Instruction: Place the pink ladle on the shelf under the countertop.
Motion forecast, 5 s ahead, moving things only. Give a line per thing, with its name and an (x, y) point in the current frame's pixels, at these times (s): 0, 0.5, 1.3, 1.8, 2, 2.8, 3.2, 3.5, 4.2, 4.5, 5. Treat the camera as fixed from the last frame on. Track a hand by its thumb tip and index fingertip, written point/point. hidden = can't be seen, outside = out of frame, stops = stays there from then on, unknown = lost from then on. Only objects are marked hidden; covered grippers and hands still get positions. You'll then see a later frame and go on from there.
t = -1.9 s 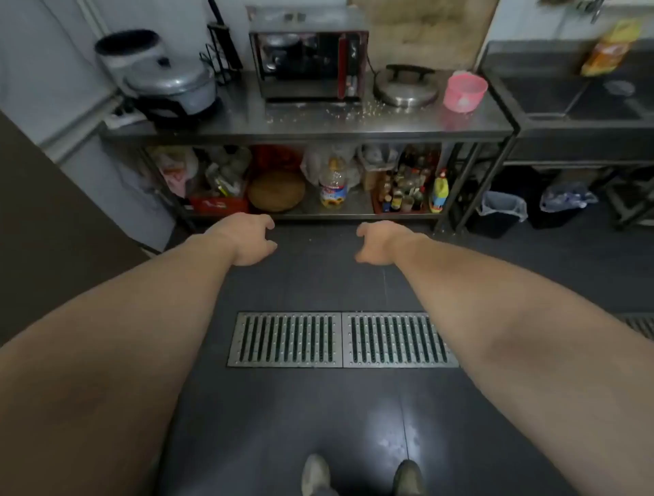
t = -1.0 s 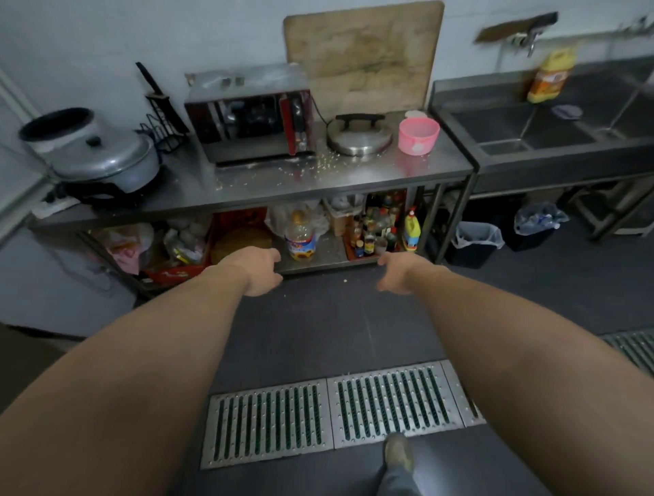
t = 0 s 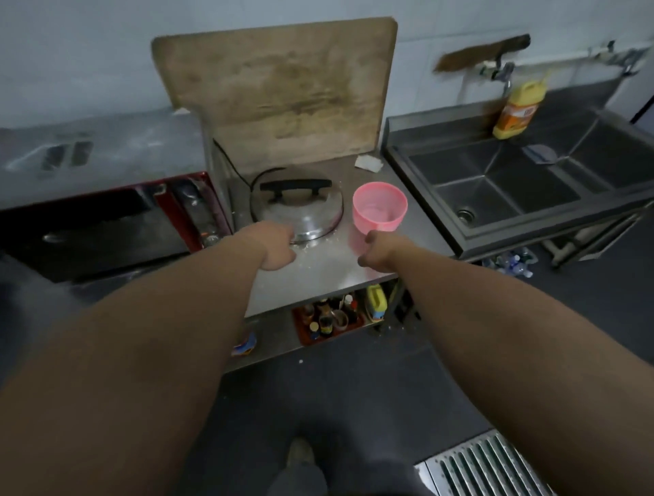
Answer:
pink plastic ladle: (379, 209) (380, 201) (373, 203) (323, 254) (307, 296) (267, 362) (252, 335) (260, 331) (268, 335) stops
left hand: (293, 251)/(290, 235) (311, 210)/(306, 205) (315, 205)/(319, 199) (249, 252)/(260, 241) (244, 288)/(254, 279) (221, 395)/(232, 382) (201, 384)/(213, 369) (209, 386)/(217, 379) (233, 371)/(241, 360) (242, 369)/(253, 354) (256, 320)/(265, 303)
right hand: (362, 263)/(369, 243) (369, 222)/(378, 209) (370, 235)/(378, 230) (327, 294)/(339, 286) (313, 338)/(327, 325) (278, 405)/(293, 388) (264, 368)/(277, 350) (272, 353)/(283, 336) (275, 367)/(283, 350) (278, 379)/(290, 357) (299, 325)/(312, 305)

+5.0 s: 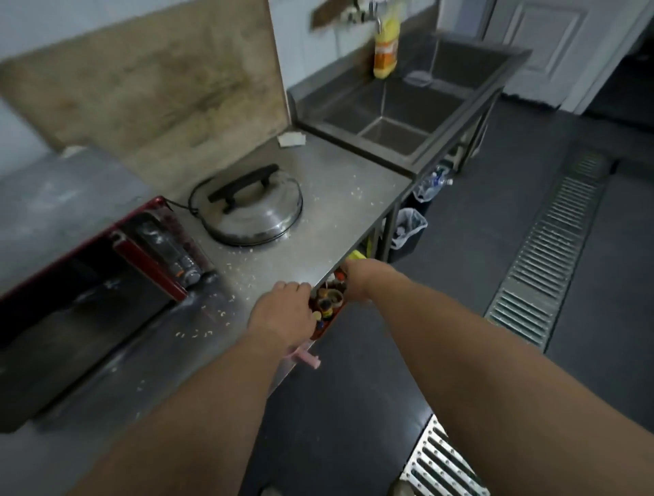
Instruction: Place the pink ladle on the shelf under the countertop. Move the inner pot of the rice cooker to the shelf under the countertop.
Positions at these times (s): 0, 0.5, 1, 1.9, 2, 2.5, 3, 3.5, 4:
steel lidded pot with black handle: (250, 205) (250, 205) (250, 205) (255, 210) (257, 210) (272, 196) (294, 278) (285, 440) outside
left hand: (313, 309)/(307, 291) (273, 216)/(264, 203) (257, 167)/(249, 165) (253, 180)/(257, 167) (258, 178)/(262, 165) (273, 164)/(278, 148) (296, 246)/(290, 221) (272, 414)/(253, 381) outside
right hand: (350, 293)/(346, 272) (360, 234)/(354, 206) (324, 194)/(326, 173) (294, 199)/(293, 181) (297, 198)/(296, 179) (322, 169)/(323, 144) (346, 181)/(339, 153) (279, 311)/(259, 283) outside

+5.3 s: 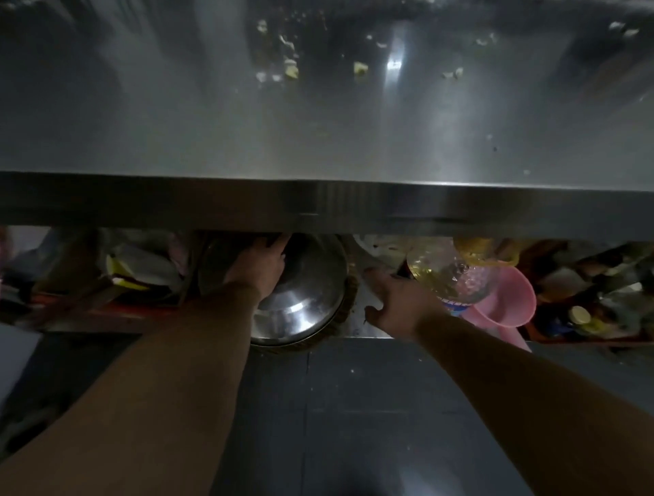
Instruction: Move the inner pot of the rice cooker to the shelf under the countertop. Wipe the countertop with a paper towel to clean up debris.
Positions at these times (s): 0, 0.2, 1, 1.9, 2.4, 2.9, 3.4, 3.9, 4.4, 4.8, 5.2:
steel lidded pot with black handle: (278, 284) (280, 281) (284, 298) (284, 298) hidden hidden hidden hidden hidden hidden hidden
left hand: (284, 256)/(288, 230) (280, 254)/(282, 229) (187, 477)/(218, 332) unknown
right hand: (366, 308)/(367, 269) (355, 312)/(355, 274) outside/(459, 366) unknown

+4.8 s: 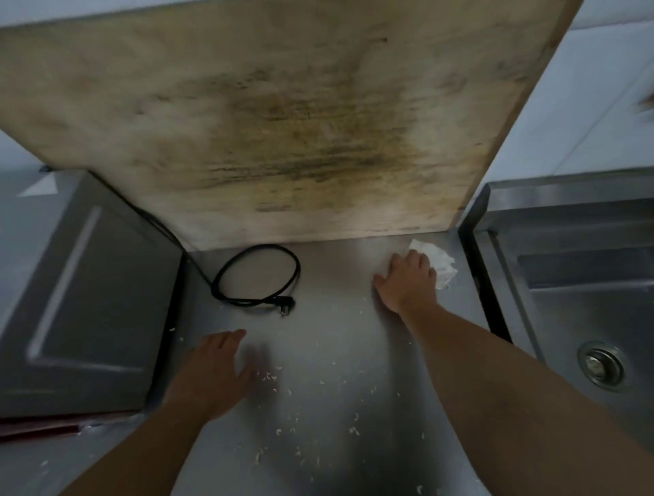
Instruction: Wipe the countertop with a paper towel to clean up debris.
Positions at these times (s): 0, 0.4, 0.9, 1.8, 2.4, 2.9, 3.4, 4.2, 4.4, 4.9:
white paper towel: (433, 264) (372, 293) (343, 300) (329, 249) (260, 269) (232, 292) (227, 307) (217, 335) (242, 282) (185, 418)
black power cord with plug: (254, 278) (254, 278) (254, 279) (259, 238) (220, 228) (204, 223) (202, 214) (215, 229) (214, 236) (216, 244)
scattered food crumbs: (301, 414) (301, 414) (301, 414) (301, 414) (301, 414) (301, 414) (301, 414) (301, 414) (301, 414) (215, 438)
left hand: (255, 362)/(242, 326) (246, 330)/(236, 304) (252, 311)/(249, 286) (239, 252)/(233, 242) (193, 233)/(197, 217) (175, 227)/(179, 215) (172, 216)/(170, 202) (187, 228)/(188, 214) (191, 237)/(192, 224) (194, 253)/(197, 240)
right hand: (378, 273)/(397, 259) (330, 316)/(342, 292) (340, 313)/(338, 305) (294, 261)/(297, 249) (260, 278)/(250, 266) (214, 318)/(202, 310) (203, 280)/(203, 275) (218, 327)/(207, 326) (246, 289)/(236, 285) (191, 413)/(181, 412)

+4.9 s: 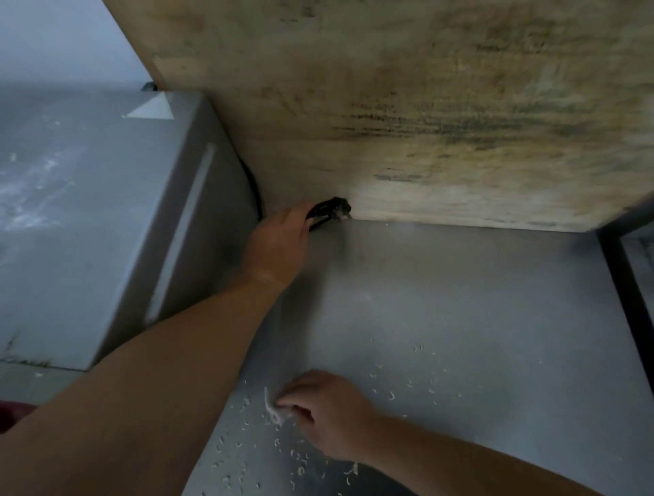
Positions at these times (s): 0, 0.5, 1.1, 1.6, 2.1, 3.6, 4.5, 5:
white paper towel: (276, 408) (405, 241) (374, 278) (371, 235) (374, 344) (381, 431) (439, 440) (568, 412)
black power cord with plug: (323, 212) (310, 259) (328, 255) stops
scattered food crumbs: (327, 445) (382, 409) (382, 409) (382, 409) (338, 451) (341, 464) (363, 438) (363, 438)
left hand: (304, 219)/(303, 204) (304, 295)/(312, 285) (319, 336)/(316, 294) (315, 334)/(305, 303) (321, 337)/(305, 303) (319, 326)/(307, 294) (329, 336)/(314, 296) (340, 359)/(345, 314)
right hand: (291, 406)/(276, 402) (421, 250)/(410, 240) (389, 286)/(379, 273) (389, 255)/(377, 235) (388, 366)/(381, 343) (395, 449)/(387, 428) (455, 470)/(449, 441) (579, 454)/(576, 424)

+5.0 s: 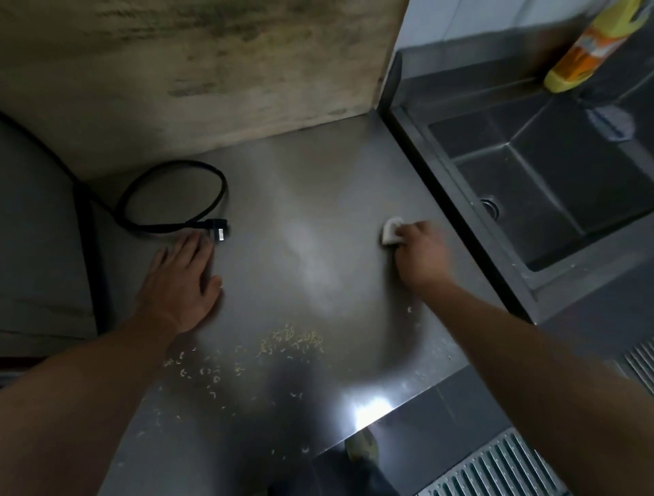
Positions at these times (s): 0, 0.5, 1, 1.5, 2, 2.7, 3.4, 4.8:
white paper towel: (393, 231) (430, 211) (407, 284) (460, 231) (410, 312) (385, 333) (322, 334) (212, 291)
scattered food crumbs: (276, 348) (276, 348) (276, 348) (276, 348) (276, 348) (276, 348) (276, 336) (227, 391)
left hand: (217, 277)/(208, 241) (257, 261)/(247, 252) (346, 251)/(349, 224) (342, 249)/(342, 218) (342, 250)/(339, 218) (340, 250)/(338, 218) (336, 255)/(338, 222) outside
right hand: (406, 252)/(401, 237) (444, 226)/(439, 213) (421, 303)/(412, 289) (473, 244)/(469, 232) (427, 329)/(417, 316) (394, 354)/(389, 338) (330, 356)/(325, 331) (227, 309)/(223, 290)

